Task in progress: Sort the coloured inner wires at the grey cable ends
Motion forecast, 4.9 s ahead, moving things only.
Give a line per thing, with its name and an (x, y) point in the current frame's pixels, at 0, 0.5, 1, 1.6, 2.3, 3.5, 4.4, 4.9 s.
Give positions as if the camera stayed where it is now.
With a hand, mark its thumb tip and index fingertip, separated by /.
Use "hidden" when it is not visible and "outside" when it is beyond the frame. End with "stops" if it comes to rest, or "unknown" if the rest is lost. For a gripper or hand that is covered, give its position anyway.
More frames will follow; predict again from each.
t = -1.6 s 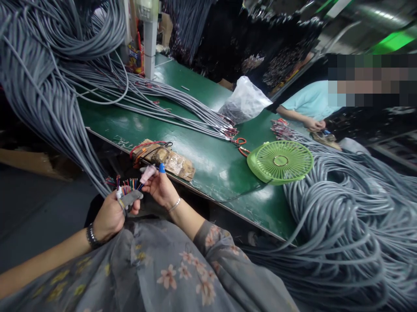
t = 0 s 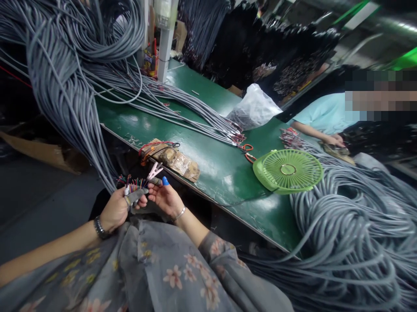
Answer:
left hand: (148, 194)/(137, 197) (146, 192)/(141, 184) (142, 200)/(141, 181) (141, 200)/(138, 182) (147, 210)/(141, 193) (150, 198)/(141, 201) (148, 195)/(134, 199) (145, 199)/(138, 198)
right hand: (158, 173)/(151, 183) (152, 190)/(150, 188) (149, 202)/(147, 199) (170, 198)/(164, 198) (133, 195)/(142, 194) (142, 189)/(151, 192) (137, 189)/(146, 191) (153, 179)/(159, 186)

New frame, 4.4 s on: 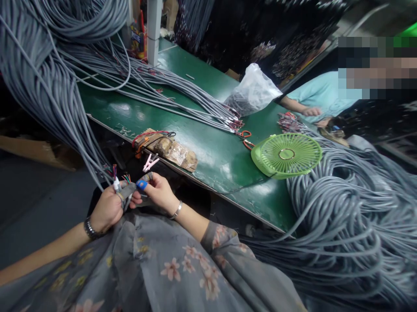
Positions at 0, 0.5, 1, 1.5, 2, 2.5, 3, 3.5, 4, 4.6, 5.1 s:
bunch of grey cable ends with coloured inner wires: (121, 186) (123, 187) (120, 185) (128, 176) (127, 178) (124, 177) (125, 178) (126, 186) (127, 186) (125, 185) (121, 185)
left hand: (144, 188)/(130, 193) (142, 193)/(135, 192) (140, 189)/(132, 191) (149, 182)/(140, 185) (147, 184)/(140, 188) (146, 180)/(137, 184) (145, 183)/(137, 187) (144, 191)/(136, 195) (144, 192)/(137, 196) (143, 189)/(136, 192) (140, 188)/(132, 194)
right hand: (133, 183)/(143, 184) (149, 172)/(156, 178) (151, 168)/(150, 177) (151, 148)/(144, 162) (157, 147)/(144, 162) (155, 154)/(150, 169) (155, 149)/(143, 162) (142, 183)/(146, 184) (138, 175)/(144, 184) (133, 186)/(143, 186) (145, 171)/(151, 177)

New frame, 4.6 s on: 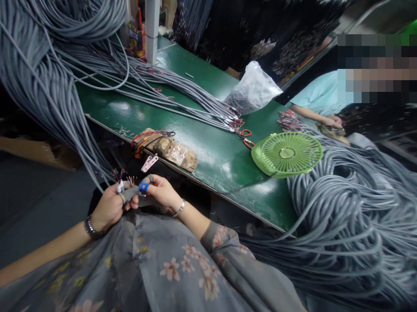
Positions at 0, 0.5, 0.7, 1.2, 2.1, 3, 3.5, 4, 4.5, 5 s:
bunch of grey cable ends with coloured inner wires: (124, 186) (121, 186) (121, 183) (127, 178) (124, 178) (117, 179) (122, 178) (121, 185) (133, 195) (129, 191)
left hand: (142, 190)/(135, 193) (139, 189)/(132, 195) (140, 187)/(131, 190) (145, 183)/(140, 185) (145, 180)/(137, 184) (136, 181)/(127, 182) (143, 177)/(134, 180) (136, 179)/(138, 180) (147, 208)/(148, 205) (141, 195)/(147, 194)
right hand: (132, 187)/(142, 187) (144, 171)/(151, 178) (155, 155)/(149, 168) (149, 150)/(146, 164) (153, 151)/(145, 165) (149, 154)/(146, 164) (149, 155)/(148, 164) (156, 161)/(153, 170) (134, 199)/(131, 192) (140, 187)/(144, 182)

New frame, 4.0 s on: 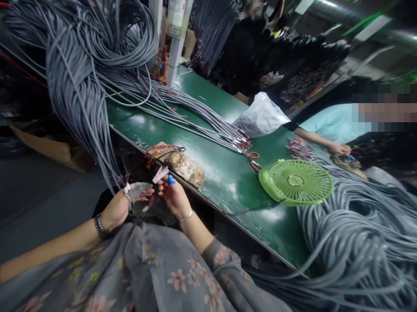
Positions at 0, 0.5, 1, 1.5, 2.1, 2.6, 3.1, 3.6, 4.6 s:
bunch of grey cable ends with coloured inner wires: (130, 191) (140, 202) (137, 197) (139, 199) (137, 194) (132, 193) (134, 196) (133, 195) (131, 194)
left hand: (145, 187)/(147, 188) (151, 218)/(153, 214) (149, 203)/(153, 203) (155, 208)/(149, 210) (154, 200)/(145, 210) (150, 197)/(141, 204) (150, 202)/(145, 211) (149, 199)/(142, 210) (146, 196)/(138, 205)
right hand: (166, 172)/(161, 180) (141, 206)/(139, 199) (149, 195)/(152, 191) (150, 191)/(153, 192) (143, 189)/(151, 193) (147, 193)/(152, 194) (139, 192)/(147, 193) (141, 193)/(149, 195) (153, 191)/(154, 195)

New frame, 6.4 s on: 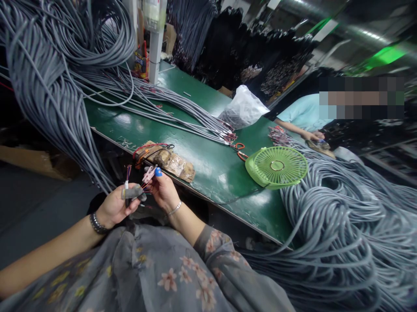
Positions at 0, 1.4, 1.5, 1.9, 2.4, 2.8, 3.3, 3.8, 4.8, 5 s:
bunch of grey cable ends with coloured inner wires: (129, 188) (129, 201) (129, 201) (129, 202) (129, 204) (128, 204) (127, 201) (125, 202) (130, 188) (129, 190)
left hand: (144, 191)/(139, 197) (147, 204)/(133, 215) (146, 204)/(133, 215) (147, 204)/(133, 217) (144, 206)/(133, 217) (143, 206)/(133, 217) (142, 203)/(131, 213) (143, 203)/(132, 213) (146, 189)/(139, 194) (145, 190)/(138, 196)
right hand: (152, 163)/(148, 174) (134, 200)/(143, 197) (136, 201)/(143, 198) (141, 196)/(143, 195) (140, 200)/(143, 191) (138, 203)/(143, 194) (141, 189)/(145, 192) (145, 184)/(151, 189) (152, 160)/(146, 175) (156, 159)/(146, 173)

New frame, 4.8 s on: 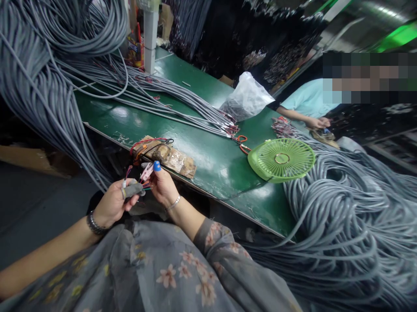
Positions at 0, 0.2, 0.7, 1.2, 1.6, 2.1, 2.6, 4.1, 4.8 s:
bunch of grey cable ends with coloured inner wires: (128, 186) (127, 188) (124, 189) (128, 188) (126, 193) (129, 197) (127, 190) (129, 187) (122, 188)
left hand: (144, 187)/(138, 192) (143, 188)/(136, 194) (141, 189)/(134, 196) (145, 189)/(137, 196) (140, 194)/(134, 200) (147, 199)/(138, 211) (145, 191)/(139, 199) (145, 188)/(139, 196) (141, 189)/(134, 193)
right hand: (150, 156)/(145, 171) (154, 155)/(144, 170) (150, 160)/(144, 170) (148, 160)/(144, 169) (145, 173)/(141, 183) (143, 185)/(144, 189) (147, 163)/(145, 175) (147, 157)/(143, 168) (150, 159)/(144, 170)

